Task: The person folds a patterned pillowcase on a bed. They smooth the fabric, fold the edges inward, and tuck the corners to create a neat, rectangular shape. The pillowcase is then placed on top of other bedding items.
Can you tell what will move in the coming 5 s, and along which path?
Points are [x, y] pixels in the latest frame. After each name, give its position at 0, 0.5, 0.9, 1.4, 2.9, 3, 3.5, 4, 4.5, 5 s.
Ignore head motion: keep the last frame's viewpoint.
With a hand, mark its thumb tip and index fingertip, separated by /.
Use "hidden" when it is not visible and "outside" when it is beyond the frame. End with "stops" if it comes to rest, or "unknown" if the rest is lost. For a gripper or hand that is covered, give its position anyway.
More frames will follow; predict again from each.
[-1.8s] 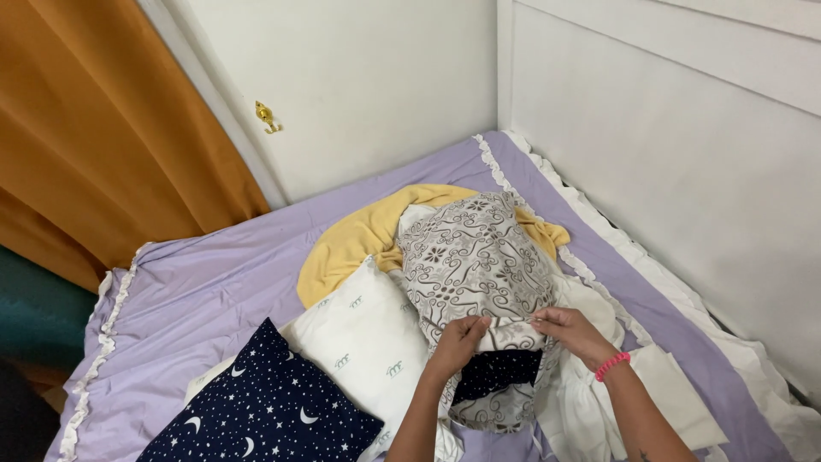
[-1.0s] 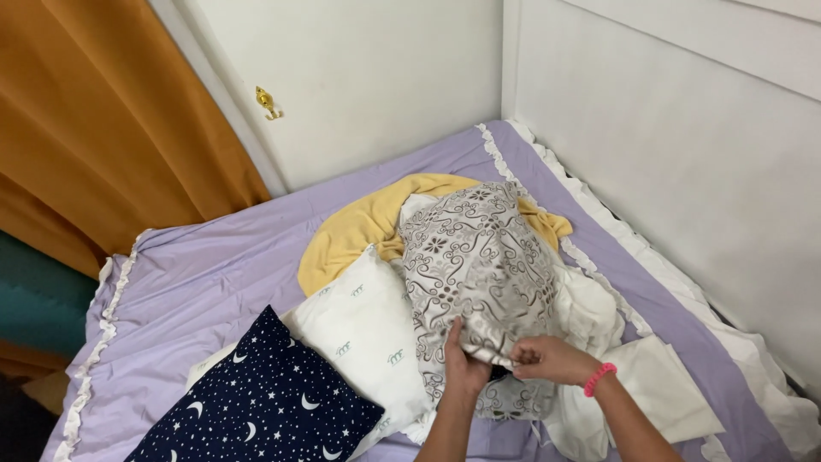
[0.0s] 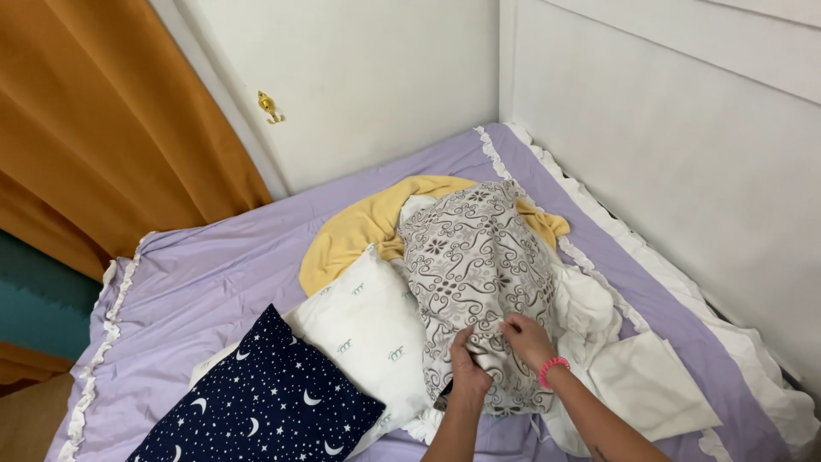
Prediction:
left hand: [471, 326]/[482, 323] [475, 349]/[488, 347] [446, 353]/[456, 348] [426, 377]/[439, 373] [440, 323]/[455, 311] [441, 317]/[456, 304] [446, 309]/[461, 289] [447, 313]/[463, 294] [434, 317]/[448, 301] [454, 323]/[474, 304]
right hand: [502, 326]/[507, 329] [498, 318]/[500, 322] [477, 391]/[472, 345] [510, 391]/[507, 384] [486, 340]/[478, 324] [488, 328]/[483, 312] [524, 324]/[524, 301] [497, 350]/[530, 310] [569, 339]/[579, 321] [526, 317]/[529, 303]

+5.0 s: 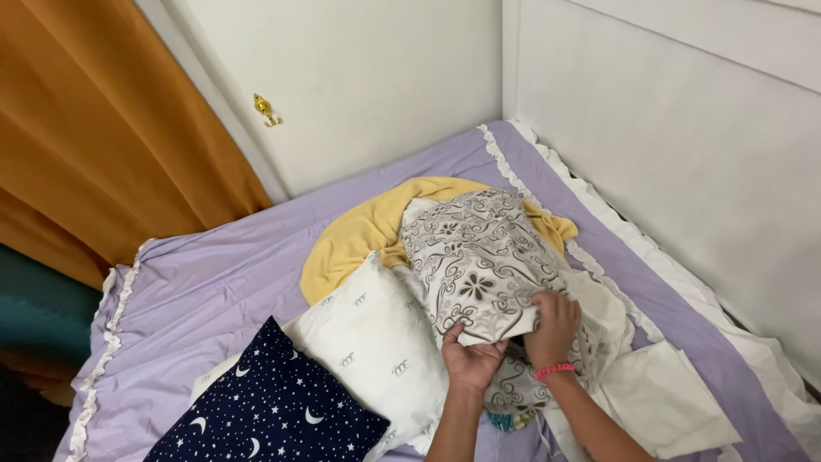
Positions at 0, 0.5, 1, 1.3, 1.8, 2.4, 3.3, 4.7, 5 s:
pillow in gray scroll-patterned pillowcase: [490, 289] [486, 289] [481, 293] [482, 293] [478, 287] [480, 286] [489, 307] [485, 298] [482, 292]
left hand: [459, 322]/[478, 302] [463, 328]/[484, 313] [481, 324]/[489, 326] [485, 310]/[496, 307] [463, 286]/[477, 283] [456, 285]/[475, 273] [439, 348]/[454, 338] [484, 345]/[477, 345] [493, 355]/[484, 354]
right hand: [531, 314]/[533, 300] [524, 342]/[531, 309] [506, 363]/[497, 340] [521, 351]/[519, 320] [532, 308]/[523, 284] [553, 329]/[548, 300] [564, 374]/[547, 355] [524, 342]/[521, 338] [546, 378]/[548, 372]

